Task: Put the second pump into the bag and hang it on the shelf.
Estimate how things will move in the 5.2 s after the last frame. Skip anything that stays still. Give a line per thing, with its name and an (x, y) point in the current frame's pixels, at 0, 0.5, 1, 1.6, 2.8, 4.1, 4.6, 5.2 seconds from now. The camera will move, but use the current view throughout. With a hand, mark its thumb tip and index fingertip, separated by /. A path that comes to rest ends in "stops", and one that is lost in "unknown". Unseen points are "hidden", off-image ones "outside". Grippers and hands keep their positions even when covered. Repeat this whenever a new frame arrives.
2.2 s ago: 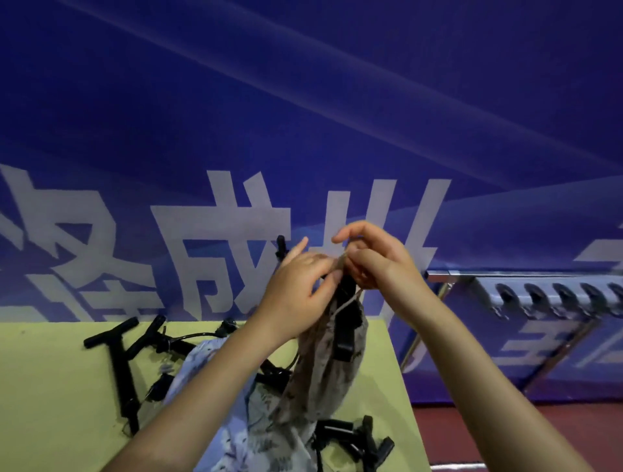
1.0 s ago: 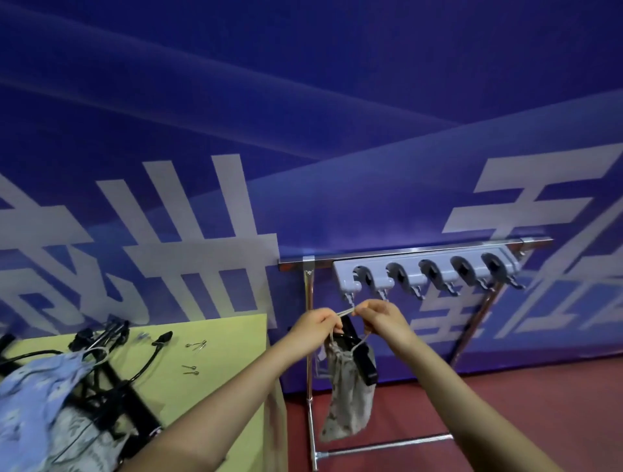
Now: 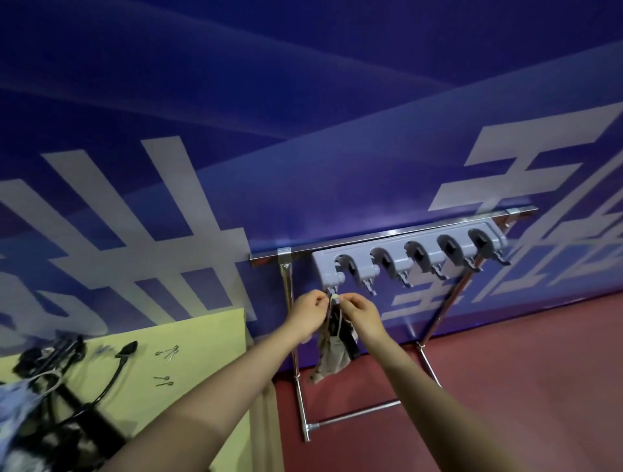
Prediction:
blue floral drawstring bag: (15, 414) (15, 414) (15, 414) outside outside outside outside outside
left hand: (325, 299)/(328, 302) (208, 322)/(223, 319) outside outside outside outside outside outside
right hand: (338, 298)/(336, 304) (274, 325)/(265, 328) (78, 442)/(70, 456) (61, 439)/(76, 457) outside outside outside outside

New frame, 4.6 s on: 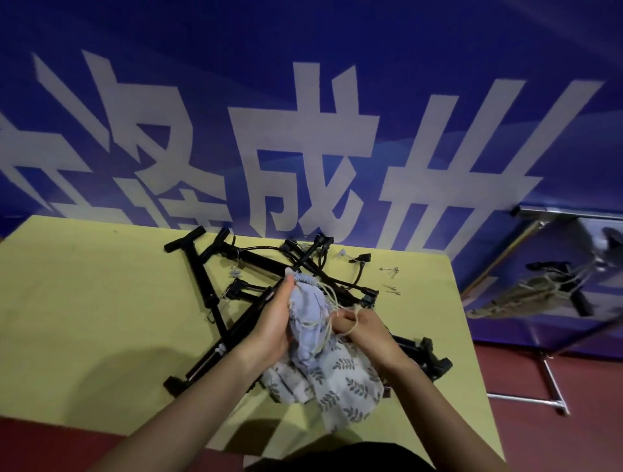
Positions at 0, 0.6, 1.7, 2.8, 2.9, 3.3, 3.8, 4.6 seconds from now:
blue floral drawstring bag: (310, 319) (383, 321) (369, 330) (359, 331) (359, 330) (360, 335) (320, 358) (300, 343)
left hand: (293, 274)/(317, 290) (322, 306)/(329, 306) (335, 293)/(351, 298) (331, 286)/(342, 288) (329, 285)/(342, 288) (333, 288)/(346, 295) (301, 321)/(324, 324) (270, 313)/(285, 308)
right hand: (329, 320)/(338, 337) (437, 306)/(408, 299) (389, 317)/(413, 336) (398, 296)/(402, 300) (397, 302)/(400, 306) (399, 273)/(399, 284) (344, 342)/(344, 358) (341, 356)/(335, 361)

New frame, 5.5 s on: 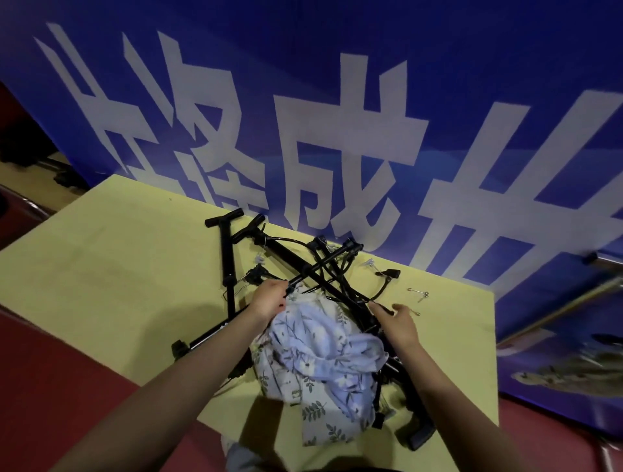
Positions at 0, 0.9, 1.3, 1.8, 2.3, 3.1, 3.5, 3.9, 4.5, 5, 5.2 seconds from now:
black pump with hose: (302, 266) (310, 236) (294, 232) (293, 253) (306, 272) (319, 282) (321, 288) (318, 285) (321, 304) (309, 332) (309, 345)
left hand: (285, 283)/(289, 286) (296, 221)/(307, 227) (290, 211)/(291, 218) (312, 249)/(313, 260) (340, 273)/(338, 286) (351, 298)/(352, 301) (348, 310)/(352, 300) (306, 268)/(346, 288) (324, 294)/(331, 298) (325, 313)/(328, 313) (327, 325)/(329, 319)
right hand: (367, 304)/(380, 314) (413, 275)/(404, 283) (428, 282)/(420, 291) (435, 319)/(427, 327) (434, 307)/(418, 318) (382, 350)/(360, 353) (355, 350)/(338, 350) (362, 330)/(353, 351) (424, 270)/(401, 285) (402, 280)/(380, 301) (395, 281)/(380, 305)

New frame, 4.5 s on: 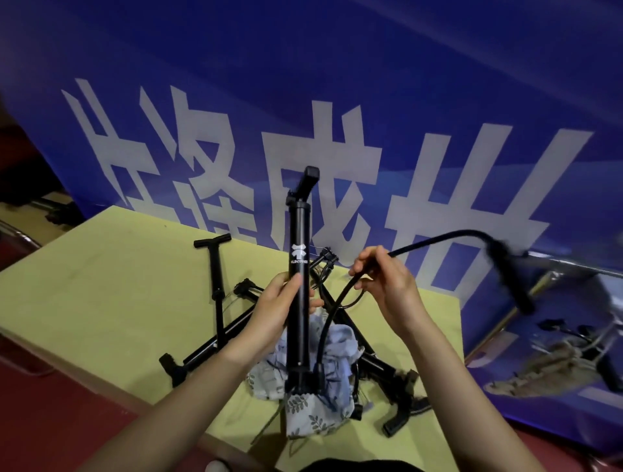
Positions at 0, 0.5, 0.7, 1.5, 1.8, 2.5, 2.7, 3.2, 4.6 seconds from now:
black pump with hose: (299, 290) (290, 318) (290, 329) (299, 345) (302, 359) (301, 380) (302, 381) (297, 383) (348, 347)
left hand: (300, 276)/(308, 283) (303, 297)/(306, 299) (305, 306)/(306, 304) (320, 325)/(332, 313) (334, 349)/(337, 335) (326, 361)/(335, 355) (327, 360)/(335, 362) (322, 361)/(333, 359) (335, 334)/(339, 347)
right hand: (376, 251)/(359, 261) (362, 262)/(346, 280) (356, 264)/(345, 283) (372, 251)/(372, 259) (377, 255)/(377, 260) (369, 302)/(363, 313) (373, 302)/(366, 309) (371, 305)/(366, 283) (349, 354)/(355, 334)

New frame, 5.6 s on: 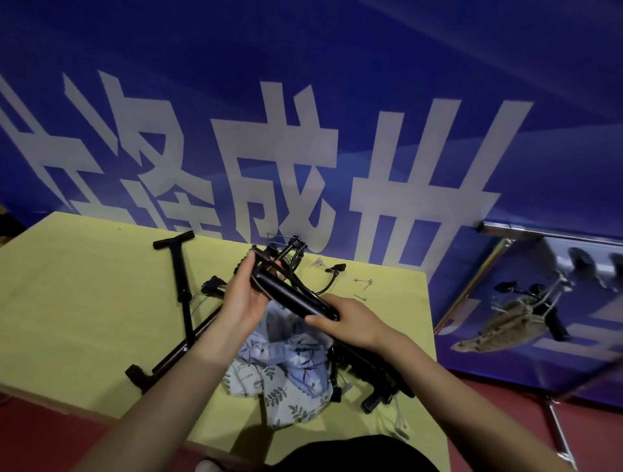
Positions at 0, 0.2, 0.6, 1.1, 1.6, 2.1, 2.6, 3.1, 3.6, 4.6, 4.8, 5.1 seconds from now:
blue floral drawstring bag: (287, 343) (287, 343) (287, 343) (304, 336) (277, 352) (267, 343) (248, 344) (253, 369) (255, 357) (246, 346) (239, 322) (240, 316)
black pump with hose: (326, 313) (323, 315) (343, 322) (374, 331) (339, 326) (333, 343) (338, 324) (325, 304) (310, 280) (303, 285) (294, 291) (293, 285)
left hand: (257, 254)/(271, 259) (261, 255)/(289, 261) (285, 266)/(292, 271) (282, 310)/(287, 309) (248, 334)/(246, 328) (253, 319)/(261, 319) (264, 297)/(271, 293) (284, 315)/(287, 320) (287, 302)/(299, 308) (266, 292)/(274, 286) (261, 259)/(275, 264) (258, 250)/(270, 248)
right hand: (304, 316)/(312, 311) (290, 318)/(305, 291) (318, 302)/(324, 287) (344, 299)/(342, 286) (303, 314)/(300, 291) (298, 357)/(295, 340) (303, 351)/(292, 324) (297, 347)/(280, 314) (300, 310)/(297, 271) (299, 258)/(305, 256) (280, 274)/(286, 267) (286, 253)/(280, 252)

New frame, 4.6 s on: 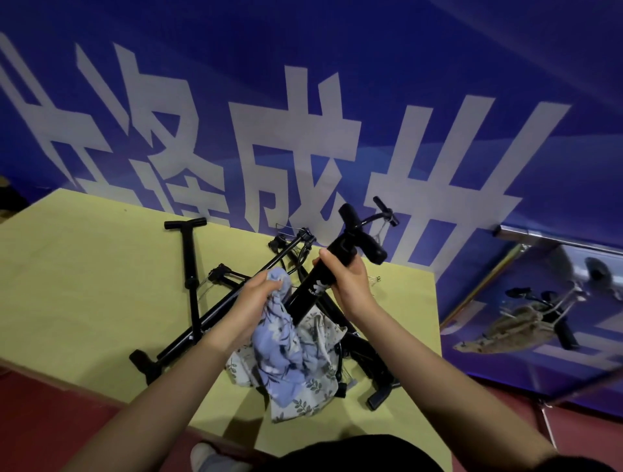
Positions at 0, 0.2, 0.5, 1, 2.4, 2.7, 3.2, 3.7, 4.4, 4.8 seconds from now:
blue floral drawstring bag: (277, 346) (279, 324) (292, 323) (287, 338) (287, 331) (288, 337) (292, 333) (277, 328) (275, 320) (273, 310)
black pump with hose: (319, 280) (311, 286) (311, 280) (289, 295) (267, 293) (278, 292) (286, 285) (294, 270) (290, 267) (290, 261)
left hand: (279, 284)/(287, 279) (277, 251)/(291, 256) (275, 241)/(287, 241) (264, 235)/(284, 248) (248, 243)/(261, 253) (267, 244)/(281, 255) (285, 311)/(273, 303) (236, 276)/(240, 275) (227, 259)/(223, 260) (235, 216)/(241, 217)
right hand: (317, 253)/(323, 251) (297, 268)/(303, 261) (306, 248)/(299, 246) (290, 265)/(280, 258) (310, 252)/(309, 262) (295, 254)/(290, 254) (301, 246)/(300, 246) (316, 246)/(312, 249) (311, 245)/(306, 251) (309, 245)/(310, 257)

